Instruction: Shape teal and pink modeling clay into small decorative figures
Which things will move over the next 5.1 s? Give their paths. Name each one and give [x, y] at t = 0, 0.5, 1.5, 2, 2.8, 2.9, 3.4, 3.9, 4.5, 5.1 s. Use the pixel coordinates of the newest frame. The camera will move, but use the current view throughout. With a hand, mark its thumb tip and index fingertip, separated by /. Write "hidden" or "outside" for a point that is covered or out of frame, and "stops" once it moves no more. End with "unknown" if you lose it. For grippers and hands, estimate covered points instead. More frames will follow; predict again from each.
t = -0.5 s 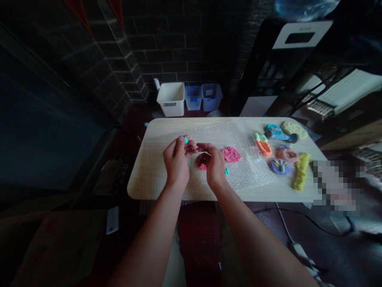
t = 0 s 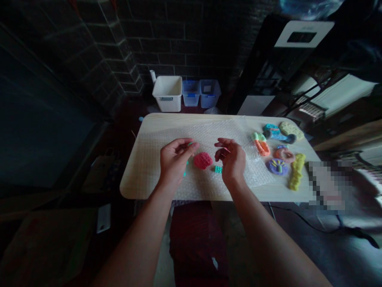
small teal clay ball: [185, 140] [185, 143] [190, 145] [192, 146] [194, 144] hidden hidden hidden hidden [195, 145]
left hand: [200, 144]/[193, 141] [190, 140]/[191, 137] [198, 140]/[196, 149] [196, 143]/[197, 141] [198, 143]/[198, 138] [196, 141]/[197, 139] [195, 141]/[196, 142] [195, 135]/[193, 152] [200, 143]/[202, 147] [196, 137]/[194, 152]
right hand: [232, 140]/[219, 141] [217, 141]/[205, 144] [207, 142]/[198, 141] [196, 146]/[193, 141] [196, 151]/[188, 138] [195, 152]/[192, 134] [202, 143]/[197, 143] [193, 151]/[190, 141] [196, 150]/[190, 138] [193, 150]/[191, 145]

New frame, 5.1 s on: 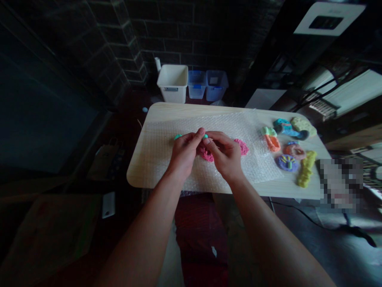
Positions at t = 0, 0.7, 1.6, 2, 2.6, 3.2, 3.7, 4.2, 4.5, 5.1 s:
small teal clay ball: [206, 136] [208, 142] [198, 140] [201, 139] [213, 140] [211, 138] hidden hidden hidden hidden
teal beaded clay figure: hidden hidden hidden hidden [190, 164] [190, 164] [190, 164] [191, 155] [188, 150] [188, 149]
left hand: [209, 127]/[205, 143] [196, 133]/[201, 137] [200, 125]/[199, 144] [205, 137]/[207, 134] [194, 125]/[200, 138] [197, 134]/[201, 138] unknown
right hand: [204, 141]/[202, 136] [201, 142]/[202, 141] [206, 138]/[202, 136] [209, 139]/[205, 131] [204, 141]/[211, 139] [209, 136]/[206, 133] [213, 133]/[216, 138] [204, 140]/[207, 139] [211, 135]/[210, 140] [213, 139]/[215, 139]

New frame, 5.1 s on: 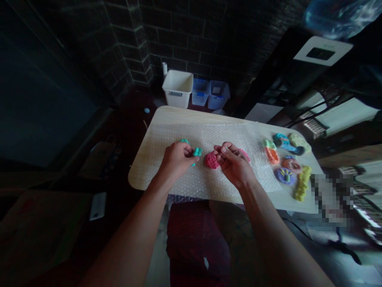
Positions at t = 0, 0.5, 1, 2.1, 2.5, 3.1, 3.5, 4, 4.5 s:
small teal clay ball: hidden [216, 149] [216, 152] [229, 152] [229, 152] [228, 152] stops
teal beaded clay figure: [196, 155] [195, 153] [197, 152] [209, 154] [212, 153] [215, 146] stops
left hand: [199, 159]/[194, 156] [198, 157]/[194, 155] [199, 156]/[194, 155] [209, 158]/[202, 156] [213, 154]/[204, 153] [214, 145]/[207, 146] stops
right hand: [221, 147]/[223, 147] [217, 148]/[214, 145] [216, 147]/[217, 149] [229, 144]/[224, 152] [230, 146]/[227, 150] [224, 151]/[222, 151] [222, 152]/[224, 149] [219, 152]/[219, 154] [218, 151]/[220, 154]

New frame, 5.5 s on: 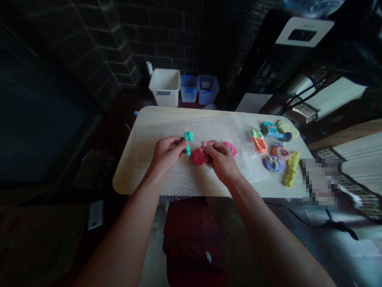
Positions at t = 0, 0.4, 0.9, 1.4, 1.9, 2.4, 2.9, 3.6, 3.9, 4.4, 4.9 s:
teal beaded clay figure: [189, 141] [188, 141] [188, 141] [188, 141] [188, 141] [188, 141] [189, 142] [187, 142] [185, 141] [189, 146] [195, 146]
left hand: [195, 139]/[190, 142] [194, 139]/[189, 142] [194, 139]/[190, 142] [194, 139]/[190, 142] [193, 139]/[190, 143] [194, 139]/[189, 143] [196, 139]/[190, 143] [192, 140]/[188, 143] [189, 141]/[185, 142] [192, 146]/[188, 146] [199, 148]/[194, 146]
right hand: [202, 142]/[204, 150] [205, 139]/[200, 146] [205, 143]/[205, 149] [204, 150]/[203, 144] [204, 145]/[202, 145] [204, 142]/[203, 147] [210, 132]/[208, 150] [202, 153]/[203, 144] [204, 151]/[204, 142] [209, 142]/[208, 147] [203, 147]/[203, 146]

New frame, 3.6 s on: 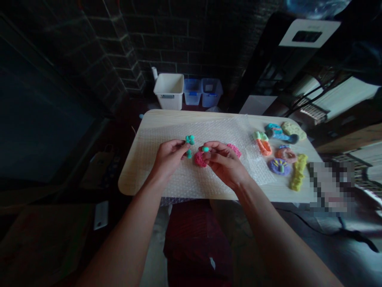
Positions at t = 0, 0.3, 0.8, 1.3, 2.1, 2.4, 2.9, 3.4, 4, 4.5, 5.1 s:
teal beaded clay figure: [190, 144] [188, 143] [192, 147] [198, 148] [199, 148] [199, 148] [199, 149] [199, 155] [199, 157] [202, 157] [202, 153]
left hand: [196, 142]/[191, 145] [193, 143]/[188, 144] [195, 148]/[191, 148] [202, 150]/[197, 148] [202, 150]/[199, 148] [203, 150]/[200, 148] [200, 148]/[200, 147] [201, 155]/[205, 153] [200, 151]/[201, 151] [204, 152]/[203, 149] [204, 150]/[203, 145]
right hand: [205, 154]/[206, 146] [207, 152]/[207, 144] [212, 144]/[211, 149] [206, 149]/[206, 147] [203, 148]/[200, 149] [203, 149]/[199, 147] [201, 153]/[201, 146] [200, 164]/[199, 145] [202, 163]/[200, 143] [204, 151]/[204, 150] [203, 152]/[201, 153]

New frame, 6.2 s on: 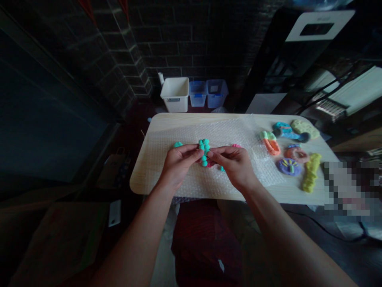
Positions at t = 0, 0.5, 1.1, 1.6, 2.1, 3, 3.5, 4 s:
teal beaded clay figure: [204, 151] [204, 151] [204, 153] [204, 157] [201, 160] [199, 158] [194, 164] [190, 170]
left hand: [207, 151]/[205, 146] [208, 150]/[206, 148] [207, 151]/[206, 152] [206, 154]/[206, 152] [203, 151]/[204, 155] [201, 149]/[202, 151] [176, 146]/[174, 144] [182, 146]/[181, 138]
right hand: [207, 153]/[206, 152] [206, 159]/[207, 150] [207, 158]/[205, 154] [207, 164]/[206, 140] [204, 166]/[201, 147] [202, 166]/[202, 142] [193, 166]/[197, 159] [194, 164]/[193, 159]

